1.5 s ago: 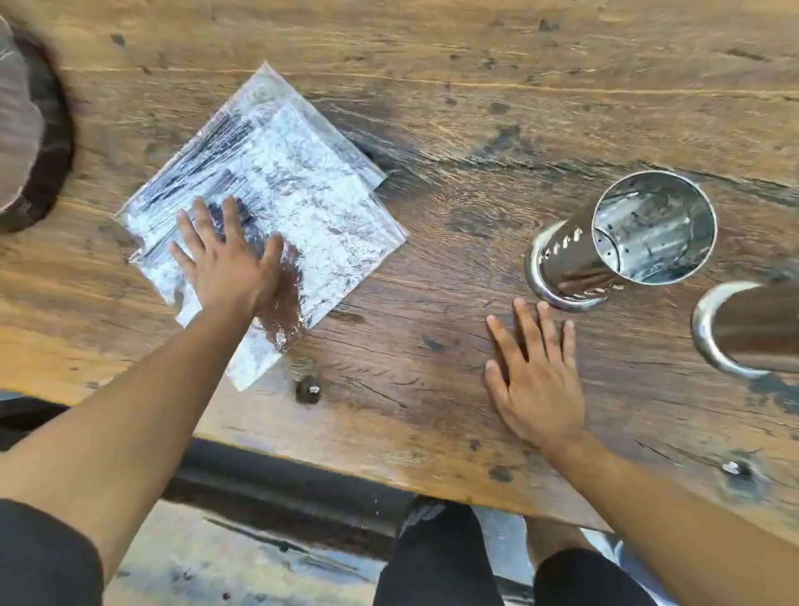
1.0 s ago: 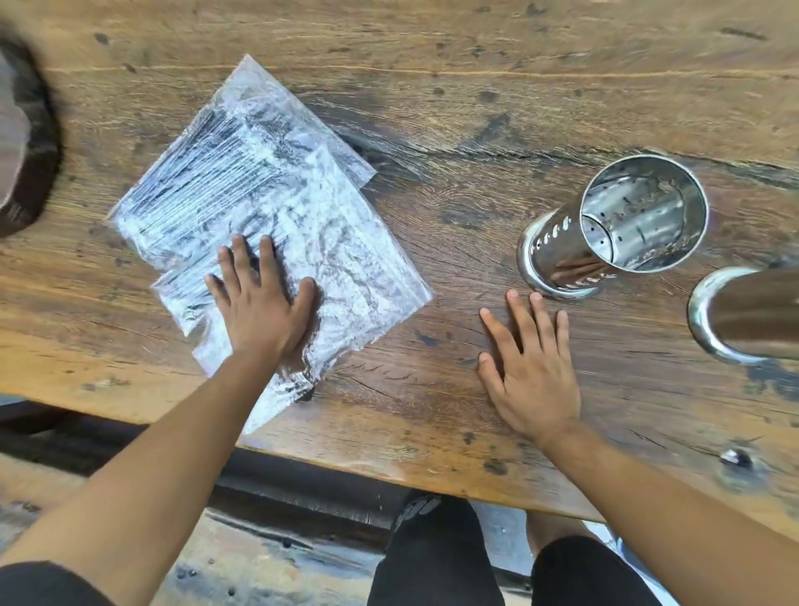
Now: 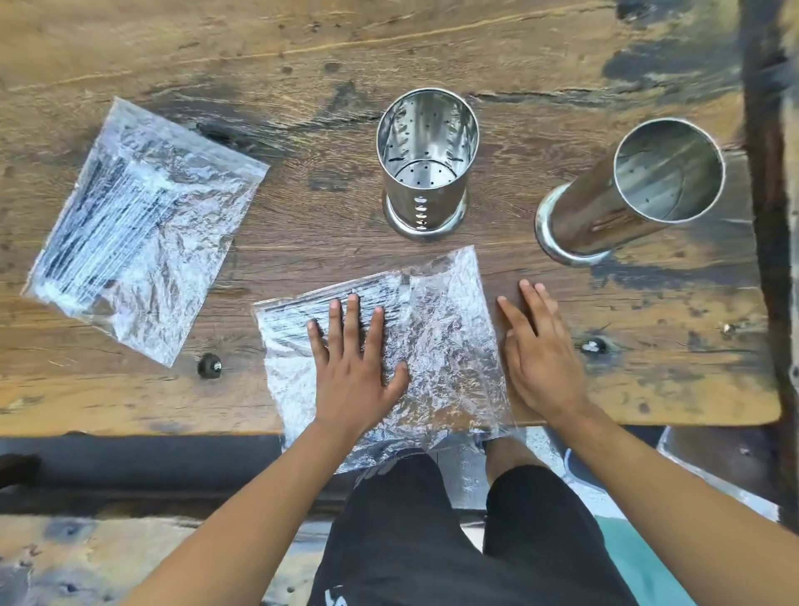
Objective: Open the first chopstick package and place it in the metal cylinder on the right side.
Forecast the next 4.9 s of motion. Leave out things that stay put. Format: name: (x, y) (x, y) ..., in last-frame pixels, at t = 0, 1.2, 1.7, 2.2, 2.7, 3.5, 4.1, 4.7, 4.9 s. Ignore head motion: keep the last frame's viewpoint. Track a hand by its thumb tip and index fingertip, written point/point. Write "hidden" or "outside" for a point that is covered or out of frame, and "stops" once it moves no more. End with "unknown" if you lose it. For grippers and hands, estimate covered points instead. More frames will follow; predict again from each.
clear plastic bag: (387, 356) (423, 350) (425, 348) (428, 351) (427, 358) (425, 341) (424, 344) (434, 355) (433, 355)
bundle of dark chopsticks: (331, 312) (373, 300) stops
left hand: (400, 362)/(374, 307) (432, 343)/(415, 287) (429, 344)/(416, 288) stops
right hand: (515, 330)/(511, 298) (509, 324)/(515, 322) (512, 314)/(517, 325) (511, 318)/(522, 322) (530, 333)/(541, 338) (559, 325)/(581, 350) (545, 378)/(585, 394) (548, 328)/(561, 335) (507, 293)/(529, 293)

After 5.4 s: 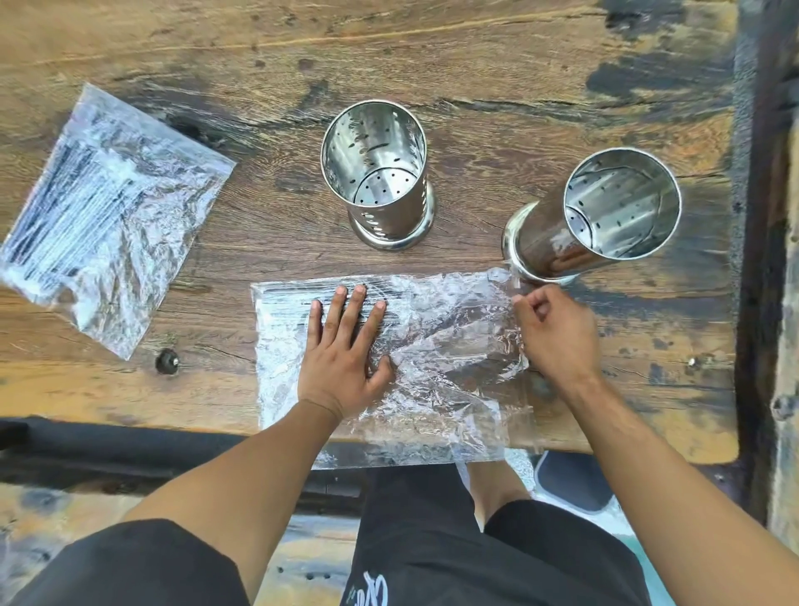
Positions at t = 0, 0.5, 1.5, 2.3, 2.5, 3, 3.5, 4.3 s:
clear plastic bag: (393, 369) (389, 369) (376, 362) (374, 360) (378, 359) (380, 359) (383, 355) (388, 350)
bundle of dark chopsticks: (332, 306) (333, 304) (339, 303) (337, 304) (342, 305) (353, 303) (389, 310) (358, 312)
left hand: (382, 353)/(376, 299) (386, 351)/(368, 294) (359, 333)/(338, 283) (376, 335)/(348, 281) stops
right hand: (524, 293)/(526, 311) (507, 327)/(497, 316) (419, 328)/(405, 322) (397, 330)/(402, 306) (407, 330)/(405, 301) (415, 325)/(411, 309) (461, 339)/(458, 314) (398, 336)/(410, 294)

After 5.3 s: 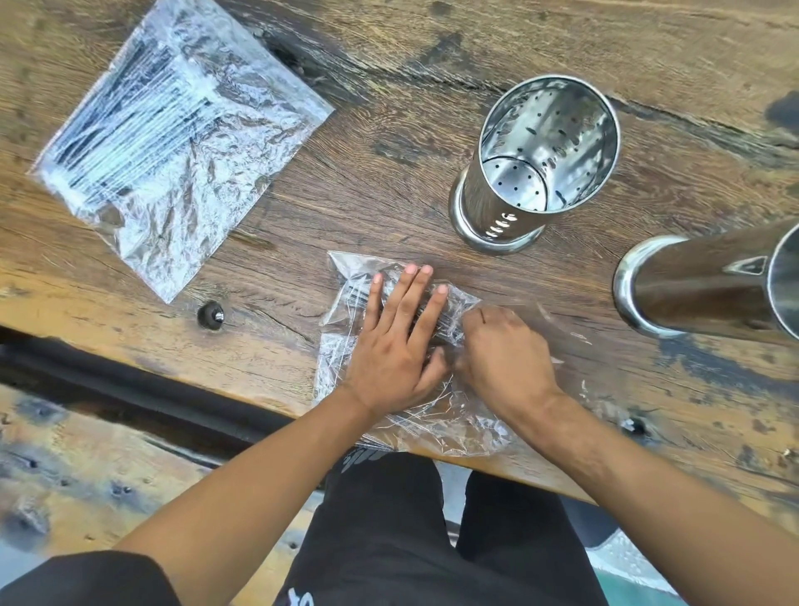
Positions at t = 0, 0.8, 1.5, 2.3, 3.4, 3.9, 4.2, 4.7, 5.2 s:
clear plastic bag: (427, 362) (422, 361) (414, 366) (438, 368) (462, 386) (444, 375) stops
bundle of dark chopsticks: (431, 322) (429, 321) (432, 331) (522, 368) (576, 392) (717, 361) outside outside outside
left hand: (436, 339)/(435, 280) (444, 341)/(426, 276) (447, 345)/(431, 282) (456, 348)/(440, 284) (461, 403)/(450, 324) (430, 379)/(431, 318) (436, 373)/(431, 325) (454, 355)/(433, 311) (458, 355)/(433, 313)
right hand: (463, 352)/(471, 330) (469, 364)/(474, 346) (453, 353)/(467, 333) (553, 413)/(557, 384) (593, 427)/(607, 402) (686, 407)/(700, 438) outside outside outside

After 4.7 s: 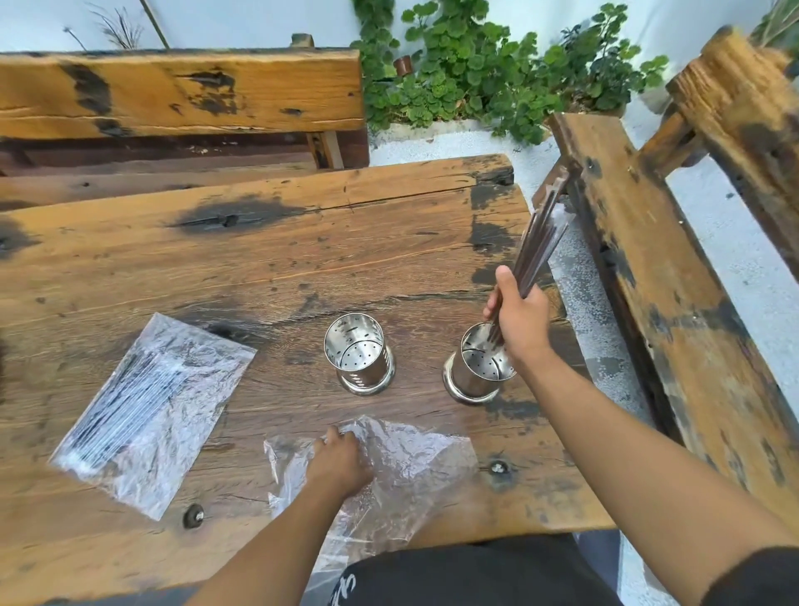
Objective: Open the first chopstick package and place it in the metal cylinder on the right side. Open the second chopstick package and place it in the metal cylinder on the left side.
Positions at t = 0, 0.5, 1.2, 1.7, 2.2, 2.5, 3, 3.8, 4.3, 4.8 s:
clear plastic bag: (368, 481) (365, 486) (366, 487) (367, 485) (370, 483) (367, 484) (363, 478) (299, 570) outside (104, 591)
bundle of dark chopsticks: (528, 262) (514, 313) (502, 339) stops
left hand: (368, 467)/(349, 445) (371, 466)/(350, 446) (372, 466)/(349, 445) (376, 468)/(348, 442) (373, 471)/(348, 441) (368, 475)/(350, 451) (384, 479)/(345, 441) (285, 561)/(265, 544) (111, 605)/outside (74, 567)/(59, 574)
right hand: (500, 270)/(493, 292) (494, 313)/(490, 315) (494, 343)/(502, 325) (512, 330)/(502, 329) (524, 323)/(529, 305) (523, 328)/(514, 314) (529, 390)/(516, 392) (376, 445)/(369, 451) (173, 438)/(173, 440) (147, 425)/(122, 405)

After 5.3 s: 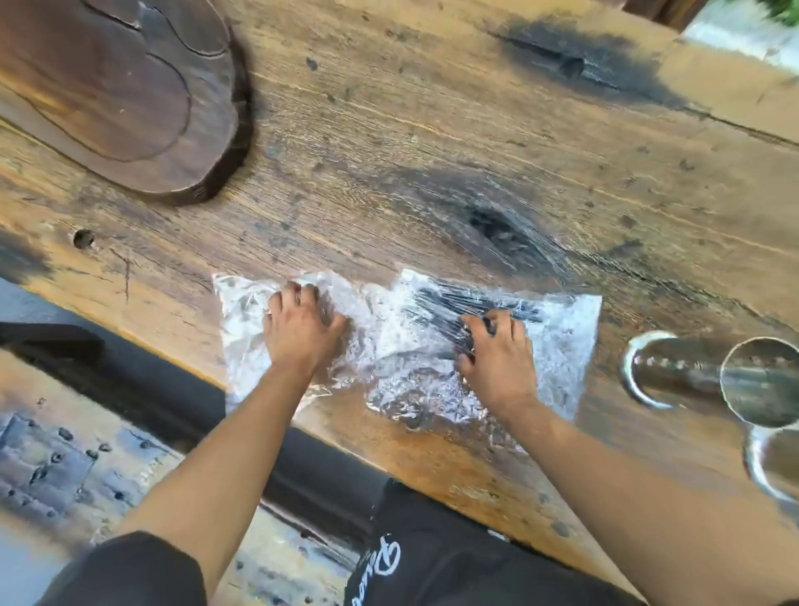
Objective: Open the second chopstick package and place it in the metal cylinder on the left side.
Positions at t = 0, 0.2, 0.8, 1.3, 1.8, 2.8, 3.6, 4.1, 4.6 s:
clear plastic bag: (300, 337) (328, 290) (402, 251) (412, 255) stops
clear plastic bag: (484, 352) (511, 398) (588, 493) (630, 520) (625, 518) (623, 521) (628, 518) (629, 517) (635, 522)
bundle of dark chopsticks: (464, 312) (491, 363) (572, 440) (629, 486) (622, 475) (626, 476) (621, 477) (619, 477) (629, 481)
left hand: (342, 316)/(311, 299) (389, 283)/(349, 244) (443, 253)/(425, 220) (610, 510)/(617, 453) (646, 513)/(644, 449) (646, 507)/(648, 446) (651, 508)/(651, 446) (651, 508)/(648, 445) (662, 511)/(656, 445)
right hand: (464, 360)/(469, 321) (488, 410)/(495, 371) (569, 494)/(579, 454) (632, 528)/(644, 496) (701, 557)/(712, 549) (746, 574)/(748, 589) (787, 571)/(769, 599) outside (770, 600)/(764, 582)

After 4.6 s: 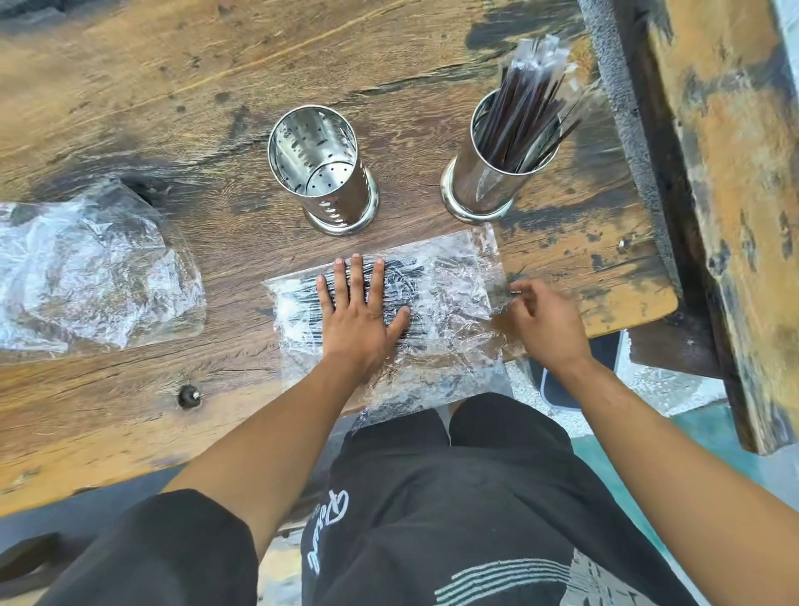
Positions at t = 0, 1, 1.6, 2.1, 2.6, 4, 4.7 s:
bundle of dark chopsticks: (356, 304) (368, 303) (371, 301) (364, 299) (367, 303) (365, 303) (375, 307)
left hand: (404, 302)/(372, 257) (392, 356)/(364, 264) (379, 336)/(359, 262) (380, 337)/(359, 264) (384, 332)/(349, 261) (370, 325)/(351, 279) (376, 329)/(344, 276)
right hand: (514, 299)/(508, 289) (487, 281)/(470, 289) (410, 342)/(403, 280) (402, 316)/(404, 298) (398, 303)/(400, 303) (397, 305)/(395, 294) (396, 298)/(396, 287)

